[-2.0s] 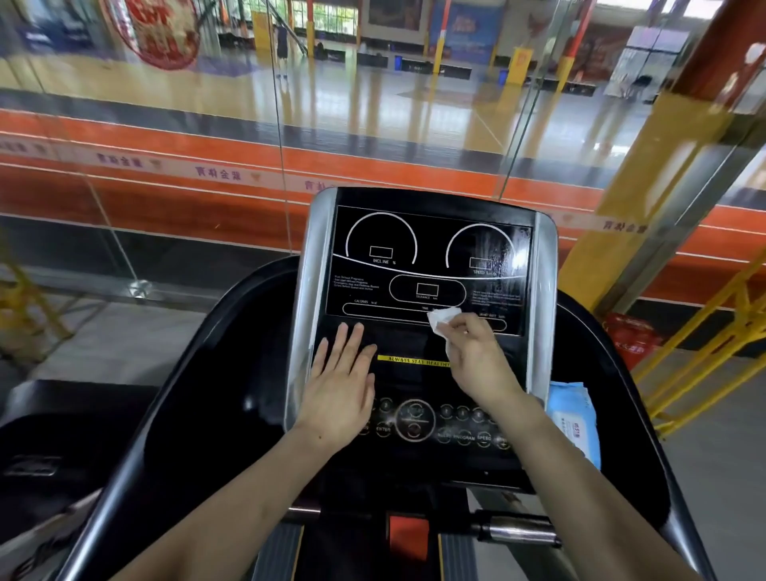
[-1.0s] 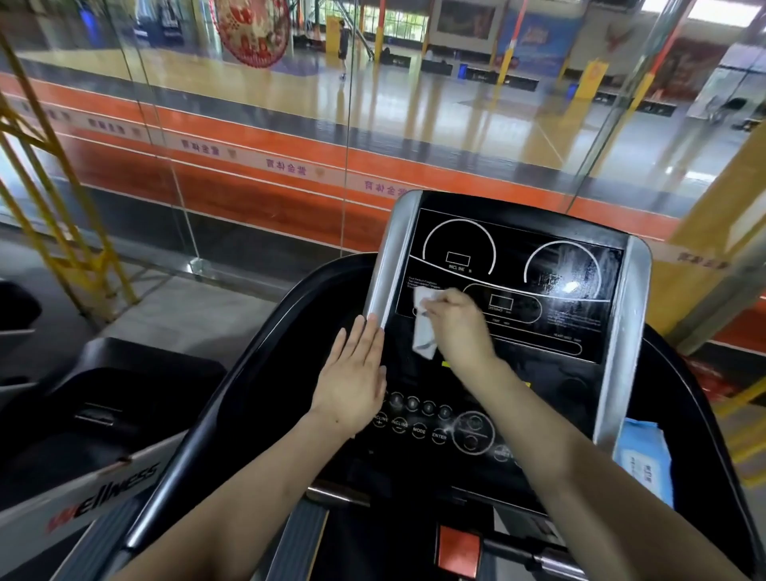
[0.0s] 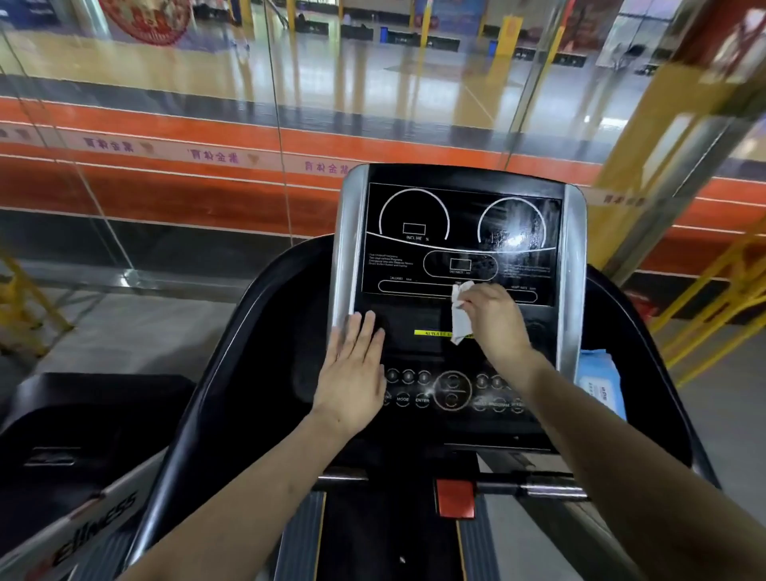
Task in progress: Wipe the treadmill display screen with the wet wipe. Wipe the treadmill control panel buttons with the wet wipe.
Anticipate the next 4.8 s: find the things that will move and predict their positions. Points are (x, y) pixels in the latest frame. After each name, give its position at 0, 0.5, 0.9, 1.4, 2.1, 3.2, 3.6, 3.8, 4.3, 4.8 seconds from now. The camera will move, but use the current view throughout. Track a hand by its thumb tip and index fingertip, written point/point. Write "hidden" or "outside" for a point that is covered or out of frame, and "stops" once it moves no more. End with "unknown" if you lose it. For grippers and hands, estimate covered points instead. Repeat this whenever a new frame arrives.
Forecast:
white wet wipe: (461, 311) (543, 322) (552, 336) (544, 367) (545, 355) (517, 409) (514, 395) (507, 385) (495, 370) (493, 369)
left hand: (380, 363)/(376, 326) (445, 367)/(441, 334) (474, 389)/(464, 357) (478, 394)/(470, 354) (478, 402)/(471, 362) (472, 436)/(470, 398) (472, 445)/(470, 404) (465, 442)/(461, 401) stops
right hand: (467, 312)/(465, 309) (562, 331)/(548, 315) (572, 348)/(558, 334) (561, 394)/(547, 370) (556, 388)/(544, 368) (534, 428)/(520, 410) (523, 414)/(516, 401) (517, 402)/(509, 389) (506, 391)/(500, 374) (501, 385)/(497, 373)

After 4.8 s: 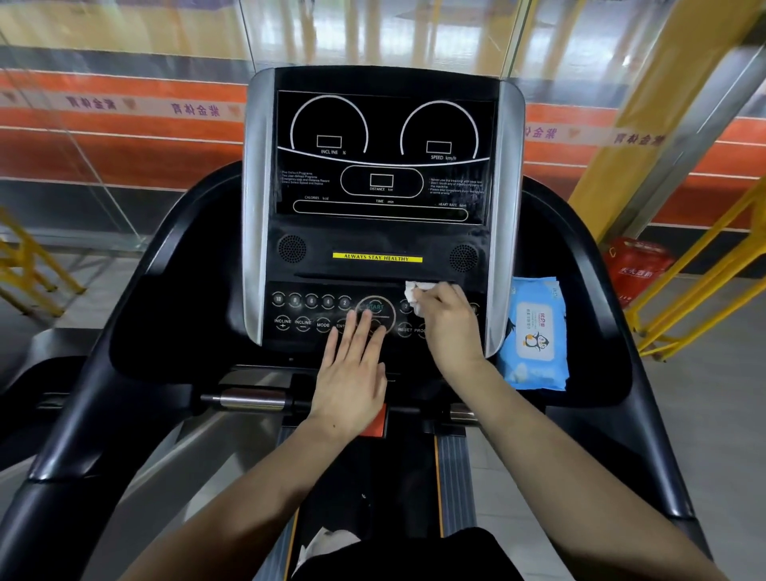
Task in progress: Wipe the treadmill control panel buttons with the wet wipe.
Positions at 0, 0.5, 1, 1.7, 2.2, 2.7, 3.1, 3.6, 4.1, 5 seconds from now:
white wet wipe: (416, 294) (400, 298) (380, 319) (356, 294) (344, 292) (341, 299) (327, 290) (299, 314) (281, 341) (288, 284)
left hand: (378, 364)/(376, 325) (356, 361)/(352, 324) (338, 365)/(333, 327) (309, 364)/(307, 328) (296, 363)/(296, 326) (275, 359)/(274, 319) (261, 357)/(259, 316) (254, 359)/(252, 319) (240, 357)/(242, 315) (238, 365)/(241, 314)
right hand: (424, 310)/(420, 297) (411, 322)/(404, 307) (399, 342)/(382, 324) (373, 316)/(359, 301) (362, 311)/(347, 293) (353, 321)/(341, 303) (344, 316)/(328, 294) (318, 338)/(296, 319) (302, 357)/(282, 342) (312, 318)/(292, 283)

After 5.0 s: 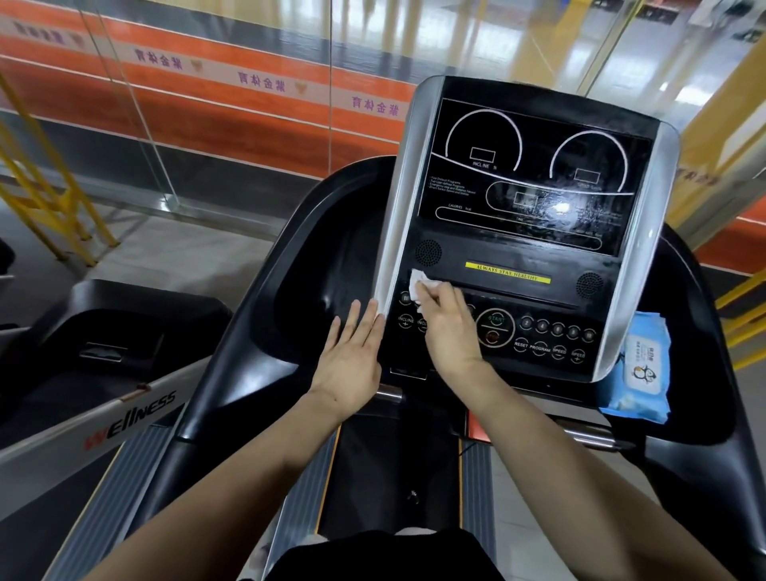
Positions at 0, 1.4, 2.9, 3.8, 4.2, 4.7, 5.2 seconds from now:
white wet wipe: (420, 285) (462, 301) (592, 333) (607, 323) (600, 327) (570, 322) (580, 322)
left hand: (370, 357)/(377, 309) (393, 348)/(397, 301) (490, 367)/(496, 323) (499, 365)/(503, 323) (501, 365)/(508, 323) (512, 364)/(521, 322) (501, 363)/(510, 321)
right hand: (438, 321)/(425, 286) (469, 332)/(462, 306) (594, 337)/(585, 336) (620, 340)/(607, 328) (608, 349)/(605, 327) (579, 336)/(569, 320) (588, 340)/(583, 322)

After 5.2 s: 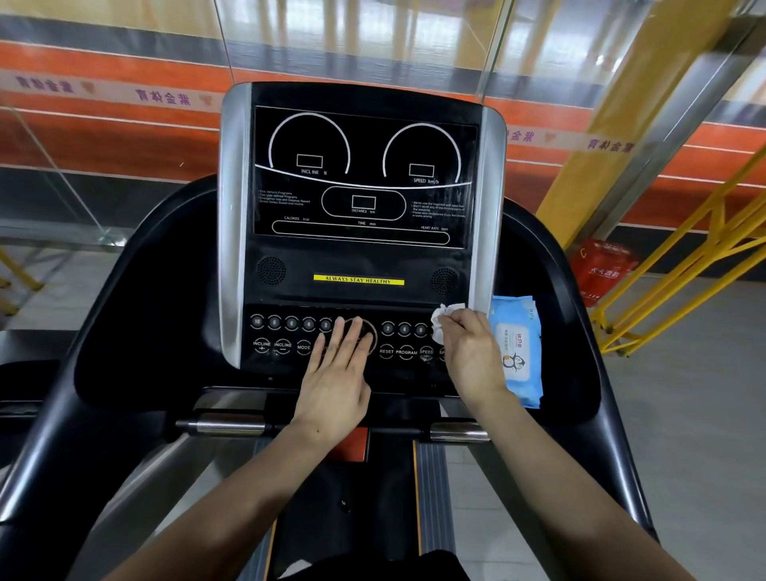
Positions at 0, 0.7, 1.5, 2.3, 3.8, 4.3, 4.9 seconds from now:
white wet wipe: (443, 320) (391, 323) (320, 318) (312, 317) (259, 311) (256, 357) (250, 347)
left hand: (359, 376)/(365, 331) (318, 375)/(322, 329) (274, 378)/(277, 328) (240, 377)/(238, 326) (219, 377)/(218, 327) (208, 393)/(213, 340) (203, 397)/(207, 348)
right hand: (452, 337)/(445, 319) (401, 340)/(391, 319) (330, 336)/(320, 316) (323, 340)/(312, 317) (274, 341)/(262, 298) (276, 384)/(255, 350) (267, 374)/(248, 340)

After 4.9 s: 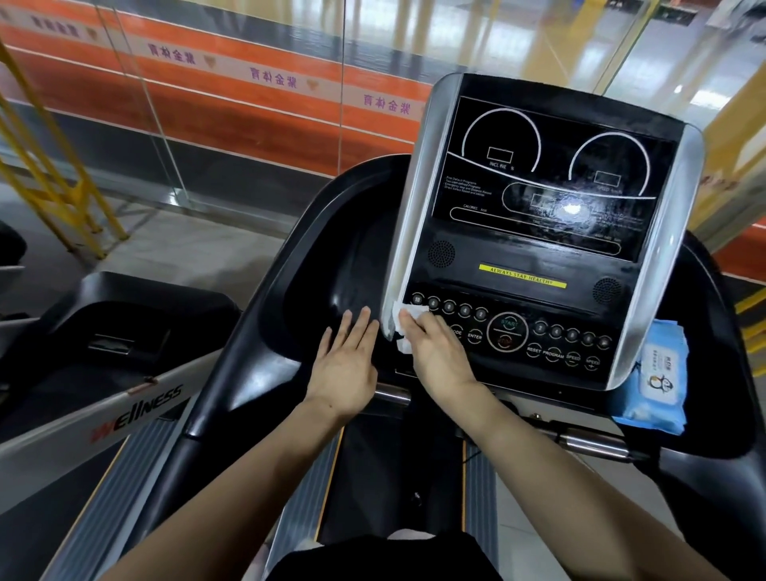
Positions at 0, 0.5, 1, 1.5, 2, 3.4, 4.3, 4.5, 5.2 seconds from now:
white wet wipe: (407, 322) (427, 299) (441, 306) (485, 317) (595, 330) (549, 362) (474, 346) (433, 336) (463, 360)
left hand: (365, 361)/(372, 316) (372, 358)/(379, 314) (378, 359)/(386, 316) (407, 372)/(420, 335) (443, 382)/(460, 348) (442, 397)/(458, 365) (412, 388)/(424, 360) (390, 388)/(397, 360) (369, 401)/(378, 371)
right hand: (418, 351)/(407, 315) (445, 321)/(429, 299) (460, 331)/(442, 303) (486, 334)/(483, 320) (589, 336)/(576, 336) (556, 372)/(550, 366) (478, 354)/(476, 349) (439, 348)/(434, 341) (475, 377)/(467, 370)

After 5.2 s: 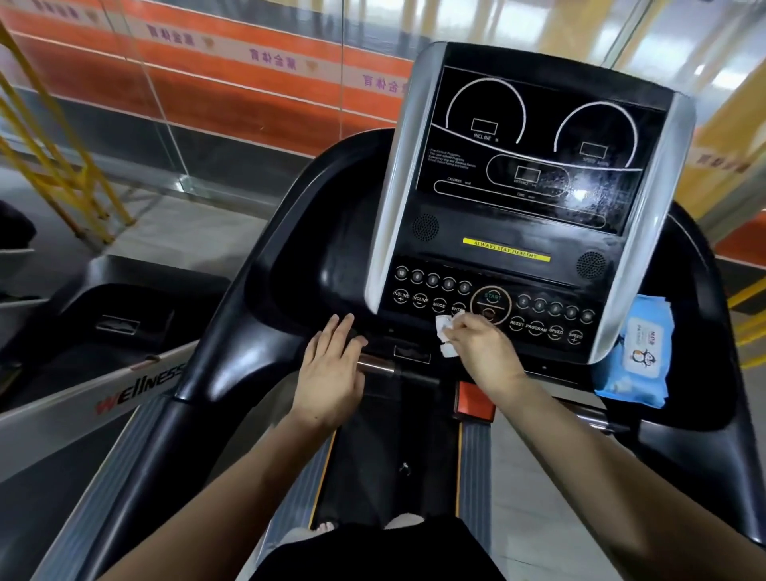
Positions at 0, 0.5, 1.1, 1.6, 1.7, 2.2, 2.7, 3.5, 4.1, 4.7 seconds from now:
white wet wipe: (446, 333) (384, 315) (498, 354) (554, 369) (566, 370) (579, 358) (538, 352) (396, 321) (441, 335) (429, 332)
left hand: (352, 370)/(361, 342) (348, 370)/(358, 344) (397, 377)/(410, 353) (439, 383)/(453, 361) (445, 382)/(460, 360) (454, 385)/(468, 364) (434, 379)/(447, 354) (371, 373)/(379, 351) (355, 368)/(366, 345) (349, 371)/(360, 350)
right hand: (459, 350)/(450, 343) (399, 321)/(390, 319) (508, 358)/(505, 350) (575, 378)/(564, 365) (587, 381)/(576, 369) (581, 373)/(581, 357) (541, 359)/(540, 349) (401, 321)/(399, 328) (446, 339)/(442, 334) (436, 339)/(431, 337)

